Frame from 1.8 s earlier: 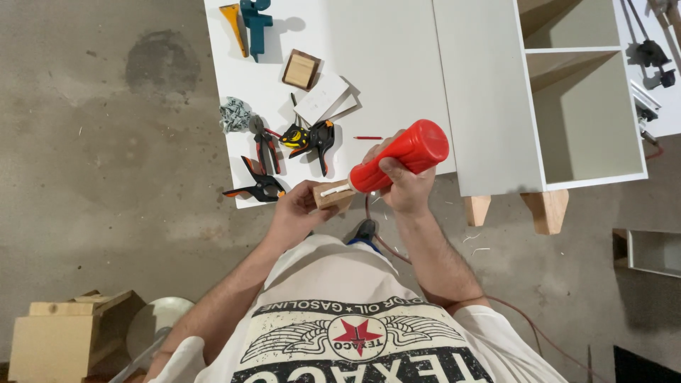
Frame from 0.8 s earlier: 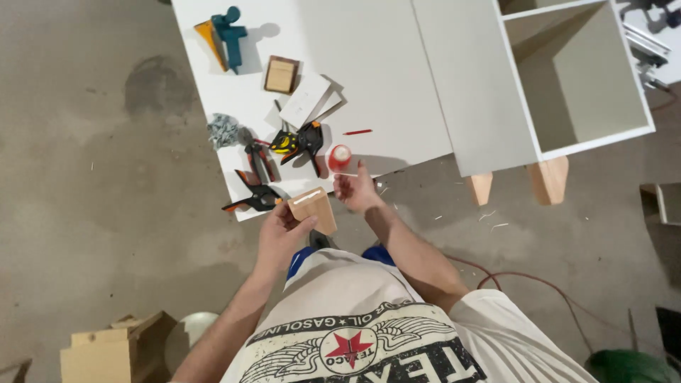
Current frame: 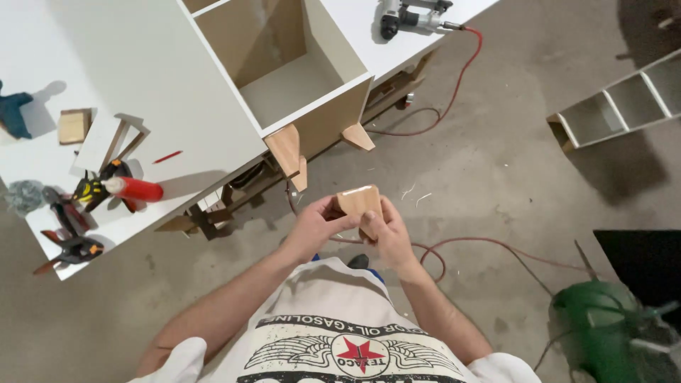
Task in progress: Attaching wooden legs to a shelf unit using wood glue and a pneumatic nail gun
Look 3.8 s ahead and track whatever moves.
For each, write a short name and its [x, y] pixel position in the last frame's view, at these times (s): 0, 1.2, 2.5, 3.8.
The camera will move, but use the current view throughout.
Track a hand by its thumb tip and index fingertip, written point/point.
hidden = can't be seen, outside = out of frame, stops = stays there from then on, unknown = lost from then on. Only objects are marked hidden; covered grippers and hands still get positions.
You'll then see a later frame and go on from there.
tapered wooden leg: [361, 206] [366, 108] stops
left hand: [361, 222]/[352, 203] [361, 120]/[357, 90] stops
right hand: [368, 210]/[363, 204] [371, 108]/[366, 115] [373, 103]/[368, 110] [373, 101]/[367, 109]

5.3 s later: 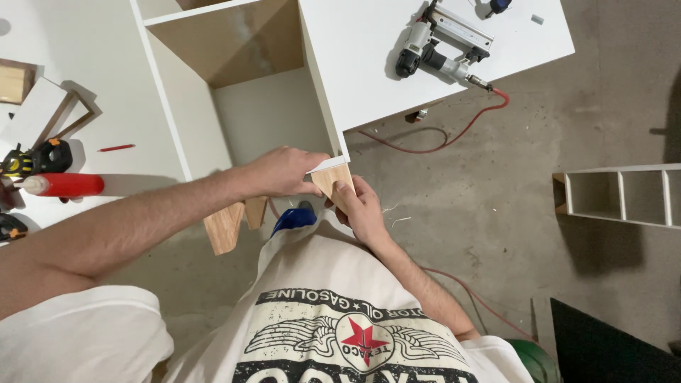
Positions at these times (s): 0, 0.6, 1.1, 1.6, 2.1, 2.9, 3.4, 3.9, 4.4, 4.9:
tapered wooden leg: [333, 181] [334, 181] [334, 182] [335, 182] [334, 179] [348, 185] stops
silver pneumatic nail gun: [438, 46] [438, 46] [438, 46] [438, 46] [438, 46] [438, 46] [438, 46] [450, 45] [463, 75] [366, 306]
left hand: [322, 199]/[330, 164] [321, 197]/[331, 162] [323, 197]/[331, 161] [323, 197]/[330, 162] [323, 195]/[328, 160] [320, 169]/[315, 129] [218, 165]/[224, 108] [200, 281]/[209, 293] [328, 297]/[328, 299] [357, 346]/[350, 303]
right hand: [340, 183]/[335, 188] [342, 183]/[337, 189] [340, 182]/[335, 189] [341, 183]/[336, 188] [342, 182]/[337, 187] [389, 167]/[355, 185] [390, 151]/[355, 168] [444, 78]/[447, 61] [447, 112]/[458, 102] [350, 298]/[366, 278]

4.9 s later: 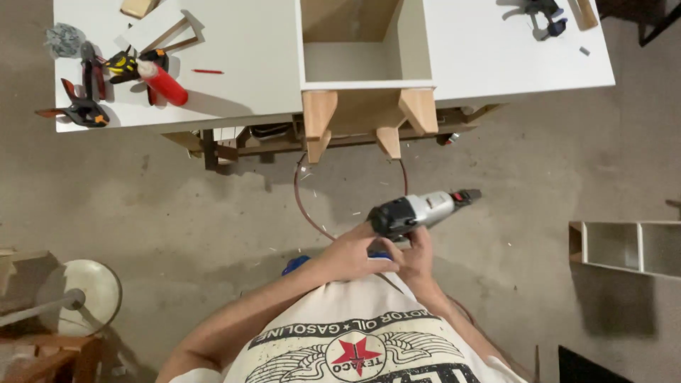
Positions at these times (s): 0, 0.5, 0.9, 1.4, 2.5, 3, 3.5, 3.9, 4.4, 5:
tapered wooden leg: [419, 110] [419, 110] [419, 110] [418, 117] [409, 74] [412, 78] stops
silver pneumatic nail gun: [420, 211] [258, 212] [187, 28] outside outside outside outside outside outside outside
left hand: [397, 264]/[393, 229] [265, 239]/[277, 216] [186, 79]/[176, 66] outside outside outside outside outside outside/[343, 6] outside/[340, 5]
right hand: [383, 244]/[402, 227] [261, 258]/[275, 232] [379, 150]/[376, 152] [428, 140]/[420, 146] [401, 88]/[400, 96] [403, 92]/[402, 98] [401, 93]/[400, 98] [402, 89]/[402, 97] [402, 89]/[411, 111] [401, 87]/[411, 111]

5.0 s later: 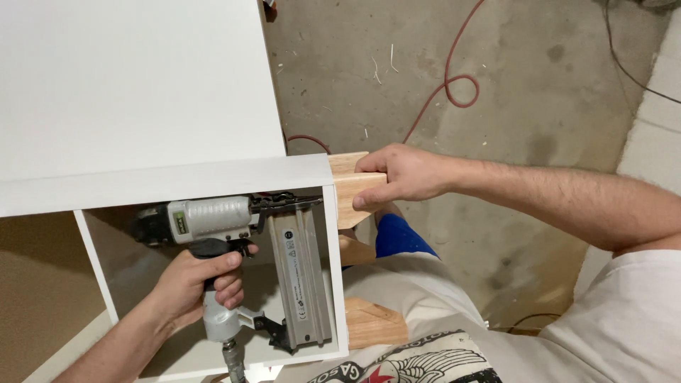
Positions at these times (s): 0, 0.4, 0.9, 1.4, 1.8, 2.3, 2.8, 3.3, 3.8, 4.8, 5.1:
tapered wooden leg: [358, 198] [358, 198] [355, 198] [355, 206] [356, 213] [352, 216] [356, 211] [356, 211] [356, 209] [355, 217] [352, 216]
silver pneumatic nail gun: [226, 239] [226, 240] [225, 240] [235, 248] [236, 264] [229, 260] [229, 256] [229, 257] [231, 252] [234, 260] [228, 262]
left hand: [238, 257]/[257, 250] [239, 256]/[258, 250] [239, 255]/[246, 259] [240, 265]/[258, 258] [241, 274]/[259, 267] [238, 273]/[248, 273] [239, 268]/[227, 281] [239, 267]/[226, 284] [240, 266]/[237, 278] [241, 270]/[242, 280] [236, 272]/[238, 280]
right hand: [355, 205]/[381, 192] [356, 204]/[379, 193] [356, 206]/[370, 195] [352, 215]/[370, 207] [355, 223]/[362, 218] [349, 225]/[361, 219] [356, 217]/[353, 211] [358, 217]/[356, 208] [356, 220]/[357, 210] [357, 223]/[357, 216] [353, 222]/[351, 217]

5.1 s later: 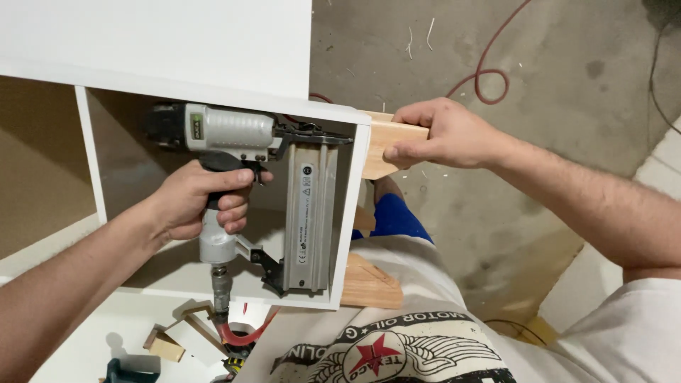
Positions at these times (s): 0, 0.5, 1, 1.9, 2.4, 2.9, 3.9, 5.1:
tapered wooden leg: [392, 146] [390, 146] [400, 143] [401, 140] [402, 137] [397, 138] stops
silver pneumatic nail gun: [243, 162] [237, 161] [227, 160] [243, 168] [239, 167] [240, 169] stops
left hand: [250, 175]/[251, 185] [249, 175]/[237, 189] [238, 172]/[217, 190] [249, 174]/[230, 193] [246, 177]/[227, 192] [251, 185]/[233, 193] [251, 183]/[227, 195] [250, 186]/[250, 197]
right hand: [392, 151]/[390, 147] [387, 154]/[388, 149] [398, 148]/[396, 144] [400, 152]/[400, 141] [398, 150]/[402, 141] [391, 150]/[397, 142] stops

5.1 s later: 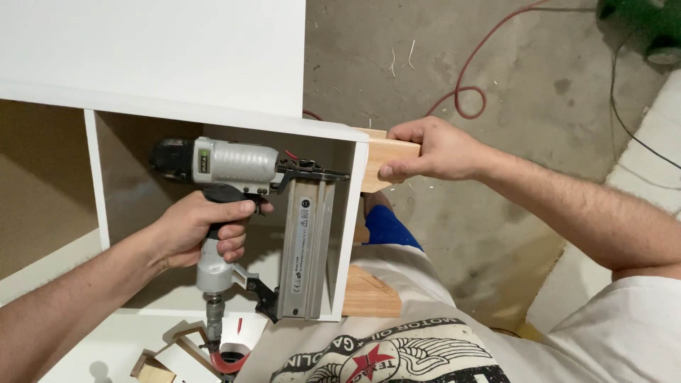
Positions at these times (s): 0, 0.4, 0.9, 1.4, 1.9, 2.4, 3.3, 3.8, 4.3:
tapered wooden leg: [388, 163] [384, 157] [413, 173] [408, 173] stops
silver pneumatic nail gun: [245, 195] [240, 194] [228, 209] [218, 349] [447, 365] [624, 156] outside outside outside
left hand: [254, 207]/[254, 217] [250, 207]/[246, 219] [238, 230]/[214, 256] [245, 372]/outside [478, 379]/[443, 353] [667, 210]/[656, 192] [447, 59]/[432, 69] outside/[449, 22] [514, 45]/[499, 64]
right hand: [383, 174]/[387, 165] [381, 171]/[384, 162] [413, 172]/[419, 155] [362, 202]/[383, 192] [549, 363]/[524, 350] [577, 217]/[563, 194] outside outside outside

